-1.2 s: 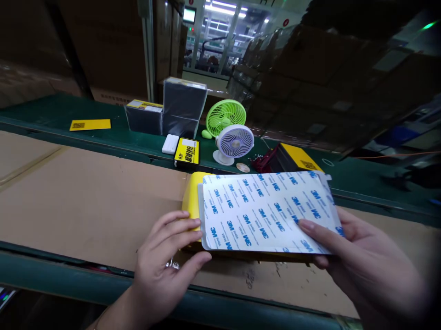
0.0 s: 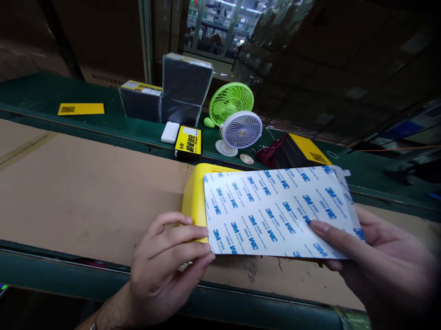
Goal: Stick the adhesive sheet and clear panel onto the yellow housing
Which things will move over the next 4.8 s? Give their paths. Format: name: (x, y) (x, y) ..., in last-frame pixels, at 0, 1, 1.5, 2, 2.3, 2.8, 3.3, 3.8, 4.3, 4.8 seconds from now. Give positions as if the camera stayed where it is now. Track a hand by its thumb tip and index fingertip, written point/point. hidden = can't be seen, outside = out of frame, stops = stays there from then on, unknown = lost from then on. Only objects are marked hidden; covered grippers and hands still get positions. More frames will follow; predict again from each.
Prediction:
3M adhesive sheet: (279, 213) (278, 215) (277, 215) (277, 218) (274, 218) (276, 223) (264, 224) (261, 223) (262, 249) (255, 260)
left hand: (203, 255)/(211, 248) (204, 253)/(211, 249) (202, 255)/(211, 249) (262, 259)/(257, 199) (264, 261)/(256, 196) (266, 265)/(260, 201) (261, 266)/(261, 197) (254, 265)/(256, 198) (230, 284)/(239, 212) (225, 298)/(237, 225)
right hand: (305, 228)/(306, 214) (302, 231)/(298, 199) (295, 232)/(297, 198) (296, 225)/(298, 195) (298, 225)/(311, 183) (383, 238)/(418, 183) (253, 257)/(256, 199) (298, 248)/(295, 196) outside/(344, 214) (280, 295)/(298, 219)

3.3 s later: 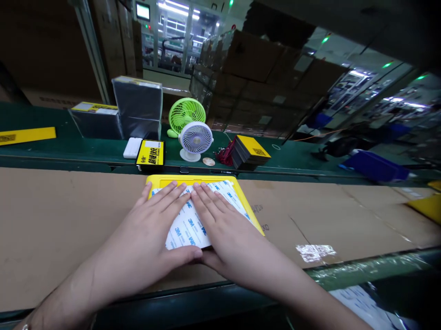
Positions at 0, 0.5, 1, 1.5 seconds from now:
3M adhesive sheet: (200, 215) (202, 215) (197, 237) (193, 248)
left hand: (197, 252)/(195, 194) (193, 252)/(192, 195) (174, 276)/(175, 210) (171, 291)/(174, 222)
right hand: (198, 247)/(193, 196) (236, 229)/(226, 187) (237, 288)/(242, 194) (215, 271)/(223, 205)

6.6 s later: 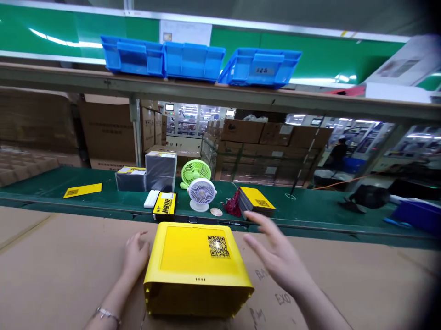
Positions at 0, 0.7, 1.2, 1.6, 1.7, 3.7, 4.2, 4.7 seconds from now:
3M adhesive sheet: hidden hidden (170, 288) (197, 325) (204, 328) hidden hidden hidden
clear panel with printed label: hidden (156, 207) hidden hidden hidden hidden (169, 271) (195, 265)
left hand: (147, 240)/(147, 231) (143, 212)/(148, 207) (172, 244)/(169, 214) (202, 301)/(207, 274) (197, 297)/(230, 289) unknown
right hand: (251, 237)/(250, 214) (219, 228)/(218, 227) (221, 229)/(217, 222) (214, 272)/(216, 268) (223, 271)/(222, 266) outside/(254, 316) outside/(173, 316) (216, 314)/(211, 283)

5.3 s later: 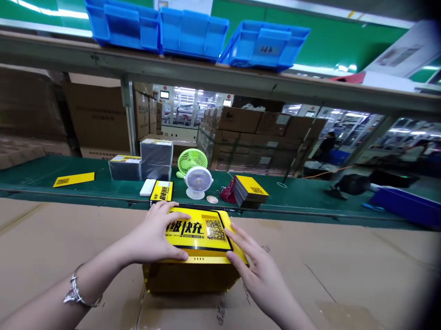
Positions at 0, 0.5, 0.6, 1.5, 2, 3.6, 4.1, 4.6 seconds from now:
yellow plastic housing: (193, 251) (193, 251) (193, 251) (193, 251) (186, 258) hidden hidden (183, 254)
clear panel with printed label: (193, 229) (198, 232) (198, 232) (193, 232) (191, 218) hidden hidden hidden
yellow QR code plate with wires: hidden hidden hidden (277, 253) (277, 253) (276, 258) (269, 249) (260, 247)
left hand: (186, 258)/(189, 218) (197, 268)/(197, 220) (196, 267)/(197, 220) (180, 243)/(181, 213) (156, 274)/(149, 249) unknown
right hand: (229, 252)/(227, 229) (235, 251)/(230, 234) (235, 251)/(229, 235) (213, 240)/(214, 212) (230, 269)/(224, 268) (297, 256)/(300, 248) (280, 249)/(289, 238) (259, 265)/(259, 261)

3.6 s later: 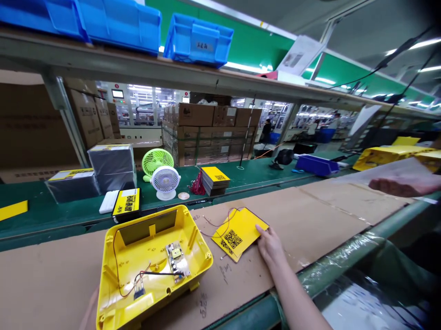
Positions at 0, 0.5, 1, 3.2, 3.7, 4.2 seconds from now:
yellow plastic housing: hidden hidden (155, 262) (156, 255) (216, 234) (317, 195)
yellow QR code plate with wires: (240, 233) (231, 228) (226, 229) (214, 175) stops
right hand: (255, 225)/(257, 218) (241, 225)/(247, 212) (229, 244)/(229, 240) (222, 211)/(225, 204) (190, 273)/(184, 257) (279, 206)/(280, 206)

